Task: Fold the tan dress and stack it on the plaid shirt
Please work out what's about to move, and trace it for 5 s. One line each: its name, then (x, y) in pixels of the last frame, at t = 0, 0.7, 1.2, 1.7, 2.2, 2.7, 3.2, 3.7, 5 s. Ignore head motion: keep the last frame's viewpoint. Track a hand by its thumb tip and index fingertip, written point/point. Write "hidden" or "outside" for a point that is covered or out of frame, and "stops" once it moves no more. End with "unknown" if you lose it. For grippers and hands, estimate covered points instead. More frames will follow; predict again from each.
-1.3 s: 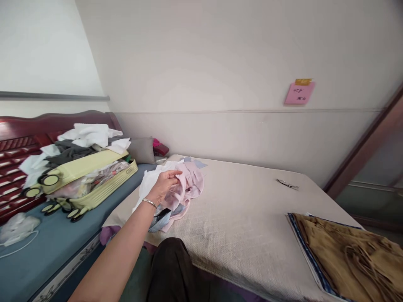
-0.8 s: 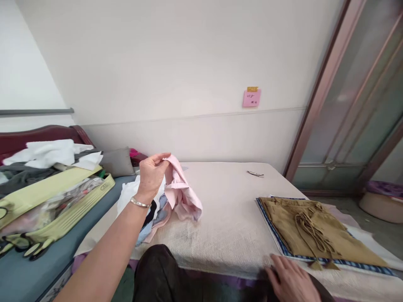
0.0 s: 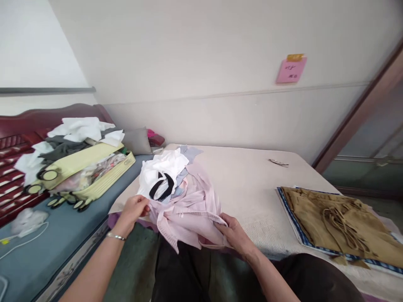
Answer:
pale pink shirt: (192, 211) (187, 221) (188, 220) (188, 220) (188, 221) (190, 221) (187, 220) (189, 221) (223, 189)
left hand: (152, 198)/(148, 202) (159, 232)/(160, 222) (155, 231)/(157, 230) (147, 247)/(160, 236) (147, 236)/(150, 234) (155, 250)/(163, 249) (146, 235)/(147, 235) (144, 235)/(145, 235) (176, 125)/(176, 130)
right hand: (215, 221)/(219, 227) (213, 229)/(214, 238) (215, 228)/(216, 238) (215, 232)/(216, 240) (222, 230)/(222, 241) (220, 231)/(221, 243) (214, 225)/(216, 234) (219, 232)/(215, 233) (283, 142)/(284, 142)

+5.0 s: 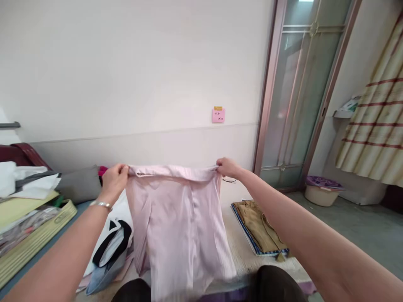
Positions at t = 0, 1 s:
pale pink shirt: (179, 225) (199, 207)
left hand: (127, 166)/(128, 171) (170, 222)/(171, 223)
right hand: (218, 171)/(218, 171) (233, 209)/(233, 212)

